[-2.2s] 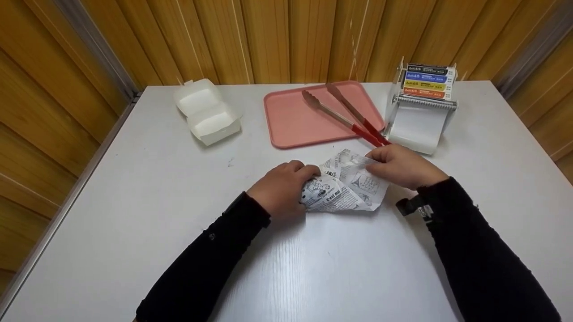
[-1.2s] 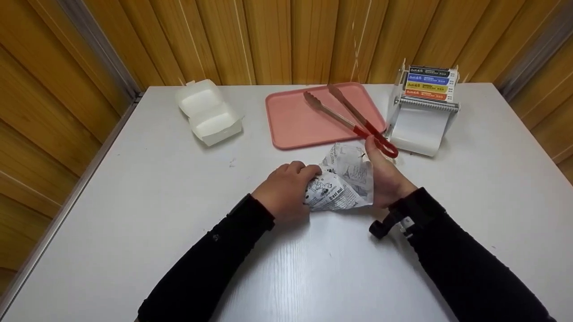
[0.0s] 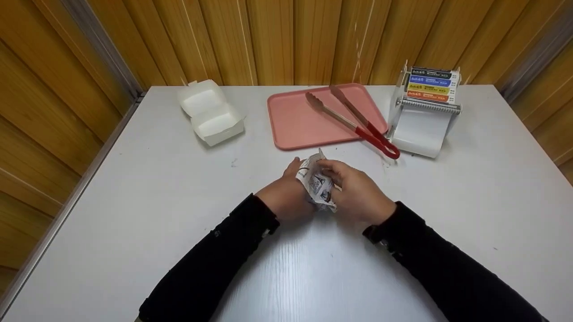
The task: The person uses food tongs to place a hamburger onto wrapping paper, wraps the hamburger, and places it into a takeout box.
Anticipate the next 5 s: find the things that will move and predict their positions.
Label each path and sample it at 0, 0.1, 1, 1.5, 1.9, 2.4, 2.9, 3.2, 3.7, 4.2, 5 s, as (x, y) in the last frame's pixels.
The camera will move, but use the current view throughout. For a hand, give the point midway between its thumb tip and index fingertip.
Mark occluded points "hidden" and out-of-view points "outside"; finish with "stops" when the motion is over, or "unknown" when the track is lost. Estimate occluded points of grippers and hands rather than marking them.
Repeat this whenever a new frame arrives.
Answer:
left hand: (328, 192) (329, 191) (311, 183) (309, 178) (307, 180) (306, 181) (305, 180) (305, 180) (300, 179) (334, 189) (344, 197)
right hand: (331, 178) (330, 179) (319, 187) (318, 187) (317, 187) (322, 190) (317, 195) (317, 197) (318, 197) (322, 193) (331, 194)

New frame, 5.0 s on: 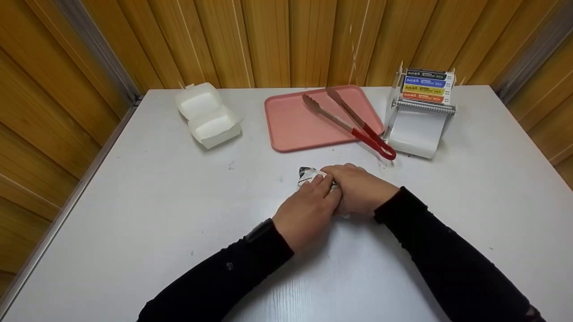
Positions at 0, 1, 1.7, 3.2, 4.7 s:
hamburger in newsprint-pattern wrapping paper: (313, 177) (324, 184) (318, 180) stops
left hand: (340, 198) (331, 191) (321, 186) stops
right hand: (328, 196) (357, 164) (432, 128) (436, 131) (432, 142)

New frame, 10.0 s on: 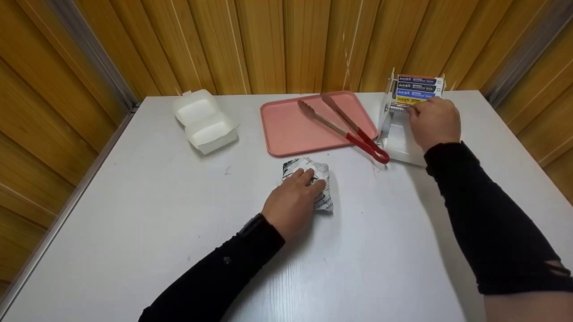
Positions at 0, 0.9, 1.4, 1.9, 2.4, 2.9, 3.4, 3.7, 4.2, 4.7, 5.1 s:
hamburger in newsprint-pattern wrapping paper: (313, 182) (314, 182) (325, 183) (314, 176) (303, 179) (302, 181) (300, 182) (299, 182) (321, 182) (321, 185) (316, 193)
dark blue sticker label: hidden (428, 100) (373, 132) (328, 159) (310, 157) (303, 160) (300, 163) (296, 164) (302, 181) (299, 181) (312, 175)
left hand: (319, 191) (319, 191) (332, 200) (346, 209) (341, 211) (339, 211) (336, 214) (335, 215) (343, 210) (334, 215) (312, 188)
right hand: (415, 111) (441, 96) (382, 127) (330, 156) (314, 163) (308, 170) (303, 172) (303, 176) (328, 168) (327, 186) (325, 195)

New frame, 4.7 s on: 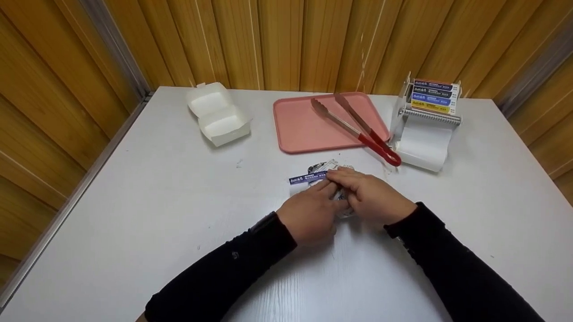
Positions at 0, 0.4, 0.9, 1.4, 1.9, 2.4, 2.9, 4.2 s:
hamburger in newsprint-pattern wrapping paper: (333, 183) (328, 190) (331, 191) (331, 189) (329, 190) (329, 188) (328, 187) (345, 183)
dark blue sticker label: (309, 178) (322, 174) (323, 174) (322, 174) (320, 174) (323, 170) (323, 171) (339, 168)
left hand: (345, 213) (325, 185) (327, 188) (327, 189) (324, 179) (329, 181) (328, 183) (226, 137)
right hand: (339, 185) (336, 194) (335, 196) (335, 196) (334, 195) (335, 193) (330, 196) (350, 187)

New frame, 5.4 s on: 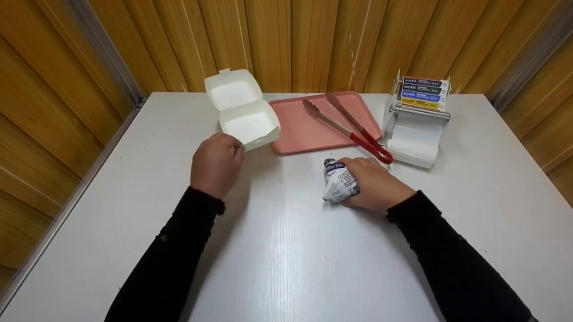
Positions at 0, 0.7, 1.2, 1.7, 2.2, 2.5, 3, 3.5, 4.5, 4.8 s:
hamburger in newsprint-pattern wrapping paper: (340, 182) (361, 182) (362, 183) (362, 182) (362, 181) (364, 173) (338, 164) (315, 168) (307, 181) (307, 183)
white clamshell takeout box: (242, 109) (304, 156) (315, 163) (316, 162) (316, 162) (316, 162) (312, 162) (298, 160) (314, 154) (316, 155)
dark blue sticker label: (334, 166) (357, 168) (358, 168) (358, 167) (359, 167) (362, 159) (335, 148) (312, 153) (304, 168) (303, 170)
left hand: (246, 153) (287, 203) (296, 211) (300, 192) (297, 191) (300, 188) (302, 187) stops
right hand: (345, 186) (370, 187) (372, 189) (373, 189) (373, 189) (373, 178) (346, 165) (323, 173) (314, 188) (312, 190)

